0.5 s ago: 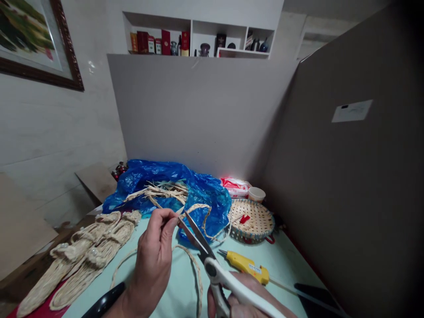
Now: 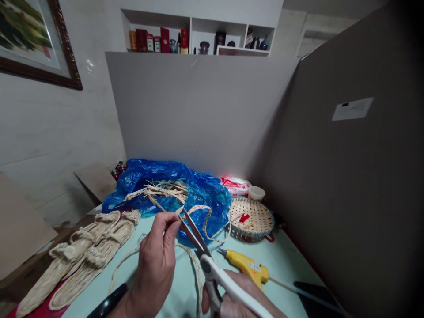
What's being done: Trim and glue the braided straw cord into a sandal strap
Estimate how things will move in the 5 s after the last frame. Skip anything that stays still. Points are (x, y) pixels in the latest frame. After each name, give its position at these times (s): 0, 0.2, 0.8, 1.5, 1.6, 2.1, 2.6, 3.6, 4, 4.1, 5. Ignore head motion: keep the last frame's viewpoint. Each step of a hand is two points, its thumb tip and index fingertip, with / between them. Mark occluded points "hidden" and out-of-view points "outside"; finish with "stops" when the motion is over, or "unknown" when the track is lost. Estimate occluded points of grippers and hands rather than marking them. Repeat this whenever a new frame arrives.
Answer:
white-handled scissors: hidden hidden (255, 225) (265, 216) (269, 214) (277, 211) (278, 214) (254, 219) (236, 228) stops
braided straw cord: (178, 216) (180, 218) (209, 253) (218, 259) (217, 260) (221, 254) (225, 265) (223, 238) (205, 214) (207, 213) (203, 215)
left hand: (175, 222)/(179, 225) (177, 227)/(181, 230) (205, 243)/(207, 253) (217, 257)/(213, 275) (217, 257)/(211, 275) (218, 258)/(215, 268) (214, 271)/(214, 257) (229, 238)/(232, 253) (208, 212)/(210, 223) (208, 210)/(207, 215) (211, 221)/(207, 225)

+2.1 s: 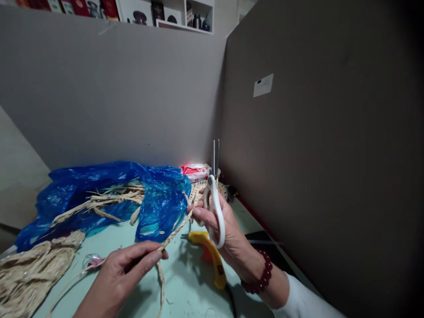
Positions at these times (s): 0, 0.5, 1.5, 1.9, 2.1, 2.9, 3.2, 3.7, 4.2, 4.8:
white-handled scissors: (213, 186) (211, 189) (199, 199) (186, 213) (186, 215) (185, 216) (185, 217) (185, 218) (196, 204) (190, 212)
braided straw cord: (165, 245) (168, 254) (168, 228) (143, 211) (145, 210) (141, 214) (142, 215) (146, 215) (147, 219) (142, 218)
left hand: (165, 249)/(166, 259) (162, 263)/(165, 249) (169, 227)/(177, 239) (143, 209)/(152, 218) (141, 207)/(149, 211) (147, 217)/(149, 221) (148, 220)/(148, 227) (152, 218)/(153, 215) (149, 217)/(154, 216) (141, 219)/(146, 226)
right hand: (194, 209)/(204, 194) (192, 215)/(202, 202) (187, 212)/(193, 213) (200, 228)/(189, 207) (205, 228)/(189, 206) (205, 226)/(190, 201) (207, 226)/(190, 202) (206, 223)/(190, 207) (198, 217)/(193, 216) (202, 224)/(189, 211)

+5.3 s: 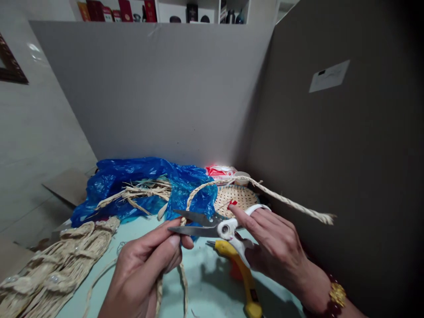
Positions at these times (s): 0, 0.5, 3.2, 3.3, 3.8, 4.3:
white-handled scissors: (227, 230) (230, 231) (229, 230) (229, 229) (234, 233) (237, 217)
braided straw cord: (182, 224) (186, 227) hidden hidden hidden (192, 229)
left hand: (189, 235)/(187, 227) (188, 240)/(194, 251) unknown
right hand: (252, 235)/(231, 207) (255, 232)/(234, 209) (248, 238)/(231, 209) (250, 234)/(233, 208) (255, 234)/(236, 212) (240, 227)/(232, 216)

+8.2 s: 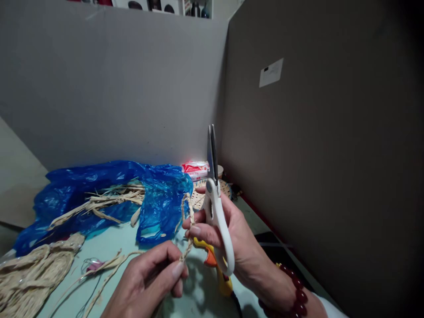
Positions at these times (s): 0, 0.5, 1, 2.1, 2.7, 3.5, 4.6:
white-handled scissors: (213, 193) (207, 204) (195, 213) (191, 219) (200, 205) (205, 199) (212, 190)
braided straw cord: (186, 252) (181, 248) (148, 231) (139, 232) (136, 229) (164, 239) (164, 239)
right hand: (187, 232)/(200, 191) (179, 247)/(193, 197) (205, 230)/(191, 205) (216, 221)/(194, 206) (196, 223)/(193, 203) (187, 221)/(200, 202) (194, 217)/(208, 200)

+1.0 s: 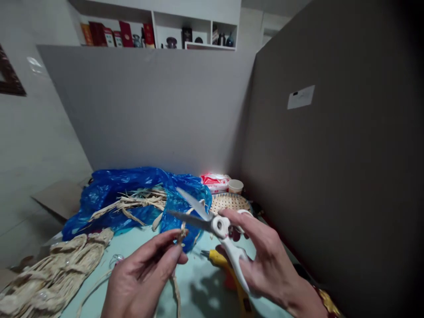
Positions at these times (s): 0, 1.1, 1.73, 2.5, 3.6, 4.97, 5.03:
white-handled scissors: (221, 227) (216, 232) (225, 219) (231, 214) (240, 206) (232, 213) (230, 215)
braided straw cord: (182, 237) (175, 236) (173, 233) (192, 247) (194, 248) stops
left hand: (178, 240)/(172, 231) (177, 240)/(175, 229) (174, 234)/(175, 222) (193, 252)/(190, 251) (195, 249)/(193, 242) unknown
right hand: (229, 246)/(218, 218) (241, 239)/(220, 219) (221, 237)/(219, 216) (214, 234)/(226, 216) (223, 230)/(235, 216) (217, 249)/(226, 222) (217, 248)/(225, 221)

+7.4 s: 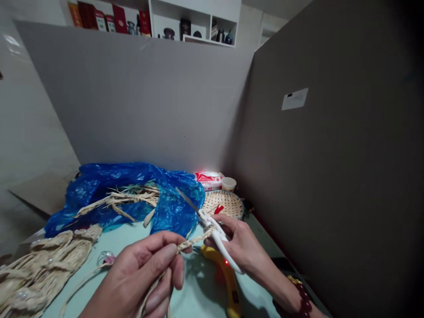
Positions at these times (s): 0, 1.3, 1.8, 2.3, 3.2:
white-handled scissors: (209, 224) (228, 202) (243, 193) (220, 216) (217, 218)
braided straw cord: (185, 245) (170, 230) (193, 248) (205, 262) (167, 226)
left hand: (190, 241)/(187, 248) (167, 228)/(170, 226) (190, 240)/(188, 251) (212, 263)/(202, 257) (167, 221)/(174, 235)
right hand: (208, 241)/(203, 229) (221, 219)/(220, 208) (224, 209)/(227, 198) (202, 244)/(213, 218) (238, 233)/(216, 207)

